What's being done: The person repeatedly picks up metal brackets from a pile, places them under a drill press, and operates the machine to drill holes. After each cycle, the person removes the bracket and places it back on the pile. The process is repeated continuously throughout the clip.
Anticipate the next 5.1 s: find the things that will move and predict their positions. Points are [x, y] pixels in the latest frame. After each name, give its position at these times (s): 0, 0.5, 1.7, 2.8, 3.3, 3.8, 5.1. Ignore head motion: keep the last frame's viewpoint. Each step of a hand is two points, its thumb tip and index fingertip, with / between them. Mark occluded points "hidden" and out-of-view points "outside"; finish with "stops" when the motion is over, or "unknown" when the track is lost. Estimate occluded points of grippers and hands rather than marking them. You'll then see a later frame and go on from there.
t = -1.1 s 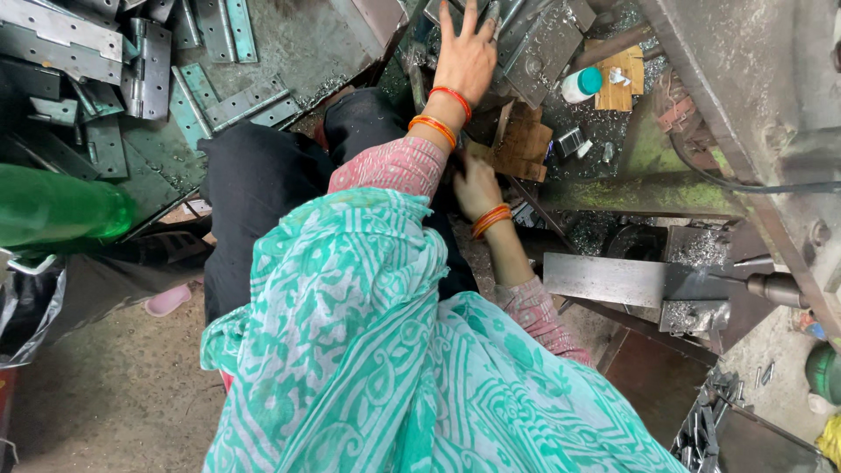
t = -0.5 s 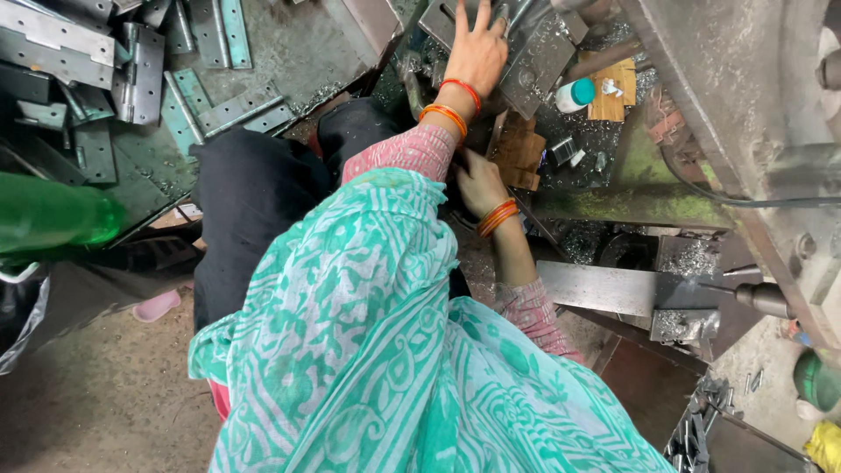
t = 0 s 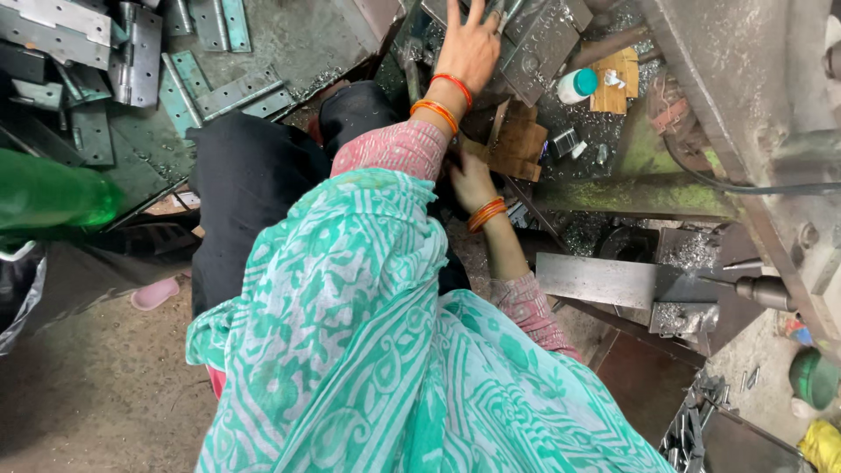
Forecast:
steel hinge bracket: [244, 101] [244, 101] [244, 101] [244, 101] [253, 107] [247, 103] [554, 15]
steel hinge bracket: [513, 13] [506, 17] [510, 14] outside outside outside hidden
metal machine lever handle: [418, 95] [416, 86] [435, 175] [444, 162] [442, 113] [443, 116] [480, 120]
left hand: [486, 43]/[486, 35] [489, 38]/[491, 29] [501, 34]/[494, 28] [471, 20]/[470, 5] [251, 105]/[240, 77] [241, 98]/[222, 54] [477, 77]/[491, 43]
right hand: [449, 162]/[449, 149] [448, 160]/[449, 145] [438, 179]/[435, 163] [441, 170]/[448, 153] [457, 146]/[461, 129] [457, 153]/[460, 136] [462, 157]/[474, 133]

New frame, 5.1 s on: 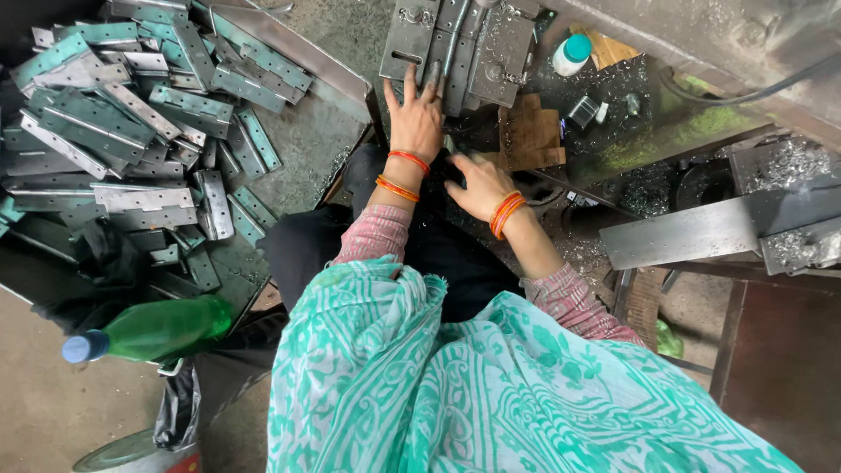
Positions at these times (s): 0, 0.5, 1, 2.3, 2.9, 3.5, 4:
steel hinge bracket: [455, 46] [456, 44] [451, 47] [443, 41] [448, 33] [451, 24] [442, 58]
metal machine lever handle: [451, 147] [452, 174] [453, 159] [395, 144] [394, 136] [446, 200] [446, 154]
left hand: [439, 110]/[439, 77] [434, 102]/[439, 76] [446, 95]/[440, 77] [438, 75]/[437, 46] [439, 68]/[438, 36] [439, 55]/[438, 41] [437, 119]/[429, 105]
right hand: [447, 186]/[451, 160] [453, 207]/[456, 182] [458, 199]/[461, 174] [456, 197]/[453, 180] [452, 191]/[453, 173] [445, 216]/[441, 201] [452, 174]/[449, 161]

